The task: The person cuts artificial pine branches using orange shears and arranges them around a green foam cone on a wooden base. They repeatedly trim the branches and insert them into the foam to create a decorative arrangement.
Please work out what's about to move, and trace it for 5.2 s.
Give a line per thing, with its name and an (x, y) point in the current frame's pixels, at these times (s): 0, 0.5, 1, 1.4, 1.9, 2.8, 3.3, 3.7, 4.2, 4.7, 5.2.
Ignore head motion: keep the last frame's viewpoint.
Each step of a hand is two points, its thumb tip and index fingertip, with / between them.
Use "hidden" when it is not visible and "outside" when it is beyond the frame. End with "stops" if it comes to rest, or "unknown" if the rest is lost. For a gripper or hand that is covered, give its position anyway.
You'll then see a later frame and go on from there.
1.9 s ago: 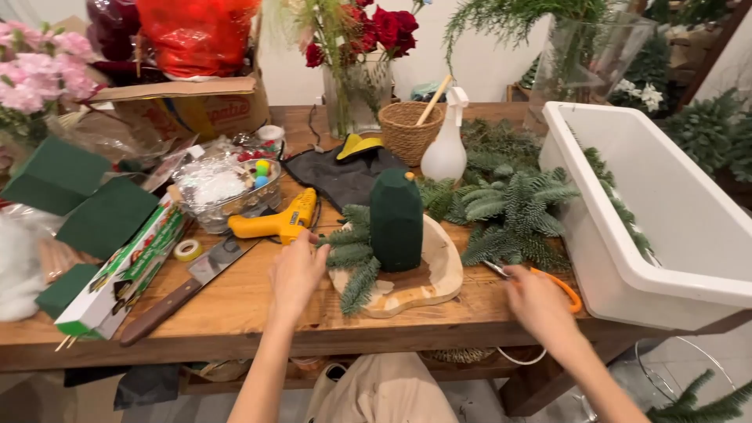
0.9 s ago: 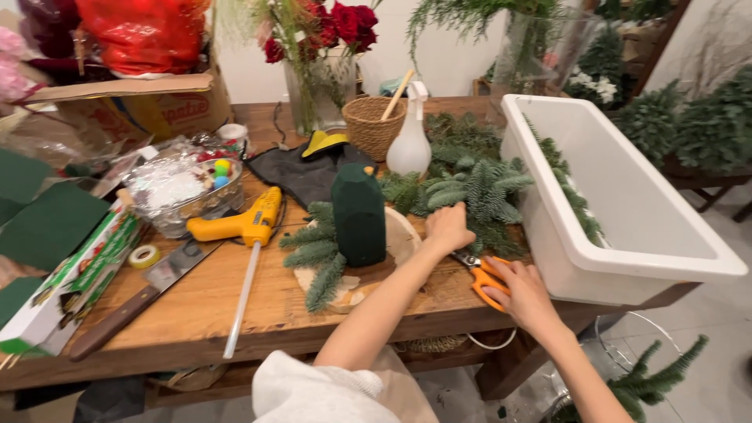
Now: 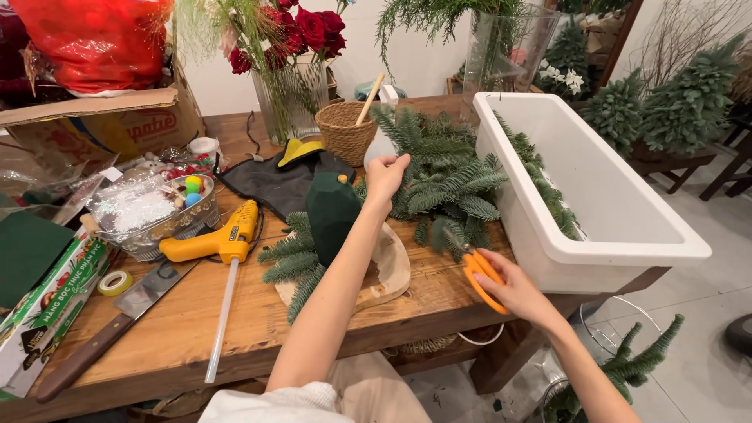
orange shears: (477, 268) (492, 255) (496, 257) (500, 259) (500, 261) (497, 262) (499, 258) (505, 260) (504, 260) (510, 266) (649, 186)
forked pine branch: (458, 188) (458, 188) (462, 145) (441, 90) (448, 142) (471, 190) stops
slender pine sprig: hidden hidden hidden hidden hidden hidden (462, 158) (464, 81) (473, 154) (463, 136) (581, 114)
bushy pine branch: (411, 135) (383, 189) stops
left hand: (404, 159)/(400, 164) (449, 204)/(440, 186) (438, 154)/(432, 142) (425, 120)/(418, 120) (430, 170)/(423, 170) (431, 152)/(433, 143) (451, 163)/(465, 161) (478, 35)/(473, 29) (478, 155)/(470, 149) (448, 157)/(433, 158) (559, 134)/(541, 145)
right hand: (475, 276)/(478, 249) (482, 247)/(473, 246) (488, 248)/(478, 246) (496, 246)/(482, 247) (499, 239)/(484, 251) (493, 240)/(478, 253) (493, 238)/(478, 251) (499, 242)/(484, 252) (498, 241)/(485, 251) (502, 251)/(483, 253) (654, 136)/(594, 191)

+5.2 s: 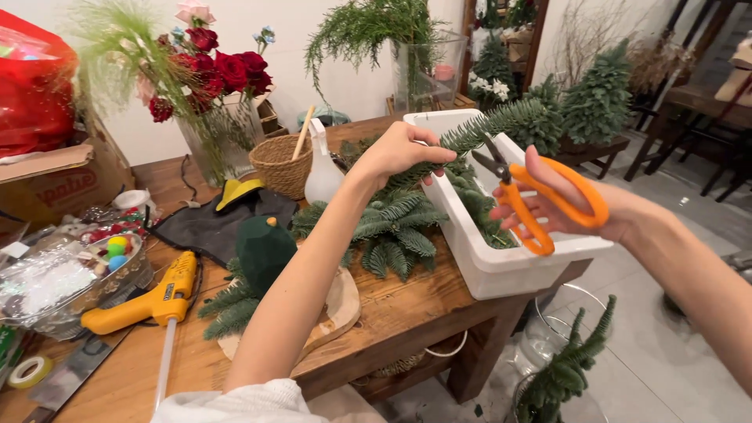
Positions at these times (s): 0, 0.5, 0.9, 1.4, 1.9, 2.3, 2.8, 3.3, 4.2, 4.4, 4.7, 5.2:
orange shears: (535, 194) (538, 198) (543, 210) (570, 203) (558, 200) (552, 213) (576, 222) (576, 226) (583, 220) (584, 212) (582, 208) (574, 216)
slender pine sprig: (470, 135) (471, 172) (452, 181) (471, 160) (486, 169) (469, 194) (490, 193) (494, 196) (490, 193) (494, 181) (500, 180) (497, 189)
left hand: (456, 155)/(442, 167) (470, 177)/(462, 186) (467, 186)/(459, 179) (475, 170)/(468, 161) (492, 177)/(486, 182) (480, 200)/(467, 201) (487, 200)/(487, 191) (491, 202)/(492, 195) (470, 192)/(483, 193) (470, 184)/(482, 181) (481, 183)/(490, 181) (479, 192)/(492, 193)
right hand: (528, 151)/(495, 203) (503, 173)/(509, 213) (506, 206)/(521, 223) (539, 201)/(556, 214) (519, 177)/(535, 211) (509, 219)/(548, 223) (542, 243)/(562, 218) (539, 240)/(561, 222) (547, 227)/(562, 224) (555, 219)/(574, 223) (549, 216)/(562, 222) (541, 231)/(556, 226)

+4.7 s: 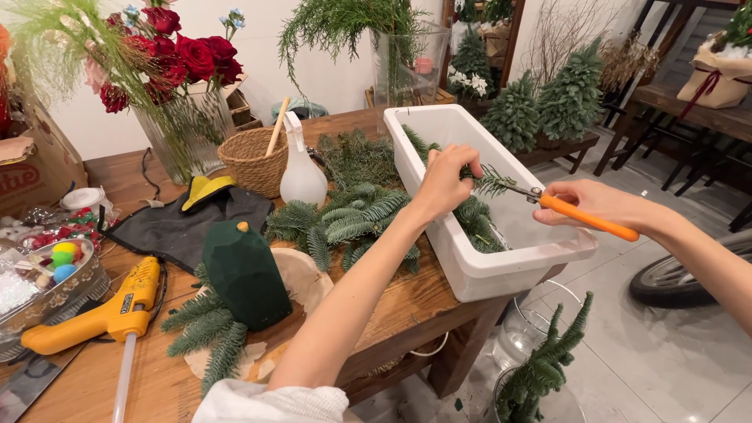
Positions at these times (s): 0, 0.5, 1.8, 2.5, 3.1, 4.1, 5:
orange shears: (564, 208) (556, 215) (414, 304) stops
slender pine sprig: (483, 179) (479, 187) (240, 401) (245, 367) (232, 385) (231, 379) (232, 370)
left hand: (464, 182)/(474, 180) (462, 191)/(474, 192) (284, 372)/(270, 362) (169, 276)/(160, 260) (218, 272)/(201, 227) (222, 266)/(214, 232) (224, 264)/(214, 233)
right hand: (533, 217)/(545, 223) (525, 231)/(538, 226) (325, 327)/(332, 318) (263, 360)/(279, 340) (254, 365)/(273, 361) (255, 355)/(270, 361) (253, 341)/(267, 350)

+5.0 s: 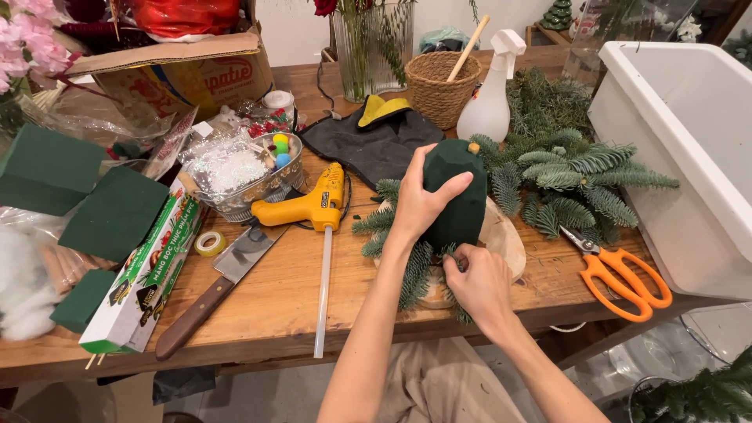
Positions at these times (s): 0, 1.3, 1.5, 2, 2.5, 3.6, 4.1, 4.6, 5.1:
orange shears: (615, 274) (615, 274) (615, 274) (615, 274) (615, 274) (610, 268) (642, 236) (648, 239) (647, 240)
forked pine branch: (587, 170) (587, 170) (587, 170) (587, 170) (587, 170) (601, 42) (588, 111) (586, 162) (586, 162)
slender pine sprig: (456, 282) (401, 271) stops
bushy pine branch: (501, 172) (501, 172) (501, 172) (501, 172) (501, 172) (501, 172) (501, 172) (501, 172) (498, 154)
left hand: (473, 175)/(446, 144) (379, 277)/(375, 261) (374, 264)/(373, 253) (371, 220)/(369, 214) (415, 247)/(421, 238) (581, 77)/(566, 67) (563, 136)/(551, 126) (519, 188)/(500, 167) (524, 176)/(488, 159)
right hand: (446, 261)/(454, 273) (515, 236)/(521, 219) (517, 235)/(518, 224) (509, 282)/(506, 259) (490, 399)/(478, 377) (601, 274)/(611, 248) (635, 236)/(620, 225) (630, 237)/(623, 233) (631, 239)/(625, 235)

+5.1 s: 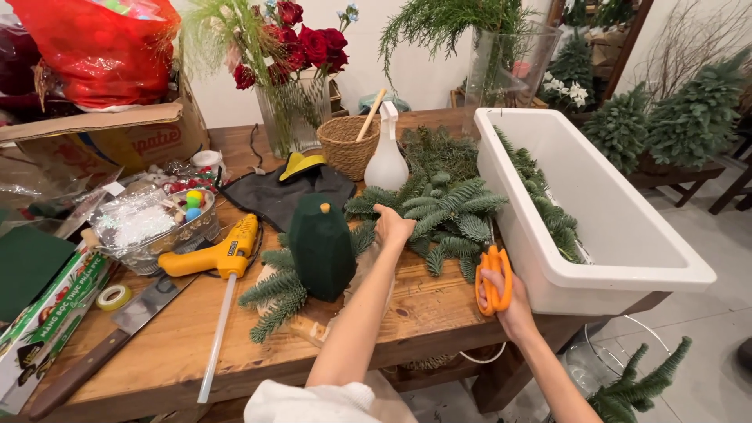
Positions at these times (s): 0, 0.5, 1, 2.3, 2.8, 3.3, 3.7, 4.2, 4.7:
orange shears: (493, 271) (492, 272) (494, 273) (493, 275) (499, 274) (501, 271) (501, 272) (502, 300) (651, 236)
bushy pine branch: (382, 203) (413, 144) (430, 213) (418, 200) stops
large pine branch: (546, 202) (546, 202) (546, 202) (546, 202) (546, 202) (549, 207) (568, 188) (579, 195) (577, 196)
thick pine sprig: hidden hidden hidden hidden hidden hidden (556, 111) (575, 129) (576, 131)
left hand: (411, 221)/(383, 208) (382, 176)/(378, 155) (406, 166)/(416, 167) (466, 183)/(460, 169) (496, 154)/(495, 152) (521, 186)/(520, 189) (546, 167)/(555, 166) (518, 176)/(540, 175) (517, 189)/(537, 183)
right hand: (480, 271)/(481, 268) (482, 272)/(482, 269) (482, 274)/(482, 270) (481, 271)/(481, 263) (483, 271)/(480, 271) (484, 264)/(482, 283) (484, 269)/(481, 280) (489, 307)/(484, 292) (633, 239)/(642, 225)

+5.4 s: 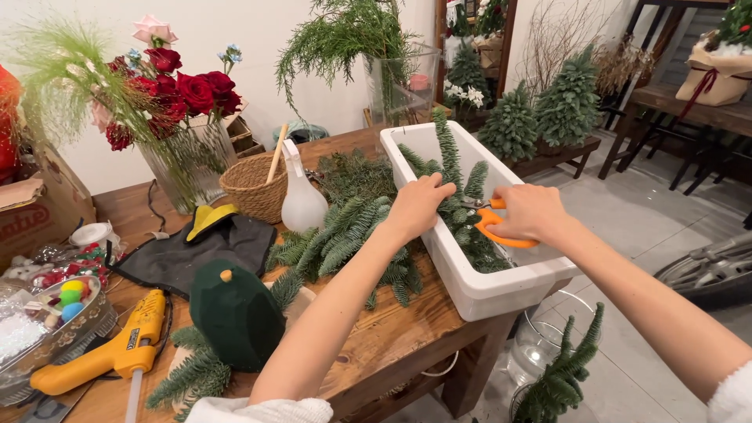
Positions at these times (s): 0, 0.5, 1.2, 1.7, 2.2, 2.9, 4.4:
orange shears: (496, 222) (498, 226) (504, 227) (501, 226) (507, 217) (514, 203) (528, 218)
thick pine sprig: (447, 147) (445, 147) (485, 152) (469, 146) (429, 157) (415, 163) (442, 179)
left hand: (426, 206)/(445, 201) (459, 149)/(429, 131) (494, 176)/(480, 149) (481, 167)/(463, 143) (444, 144)/(413, 157) (413, 157)/(398, 153) (446, 189)/(446, 167)
right hand: (488, 227)/(497, 201) (499, 232)/(497, 208) (504, 231)/(508, 213) (500, 227)/(506, 213) (504, 223)/(513, 204) (495, 214)/(504, 186) (511, 235)/(522, 209)

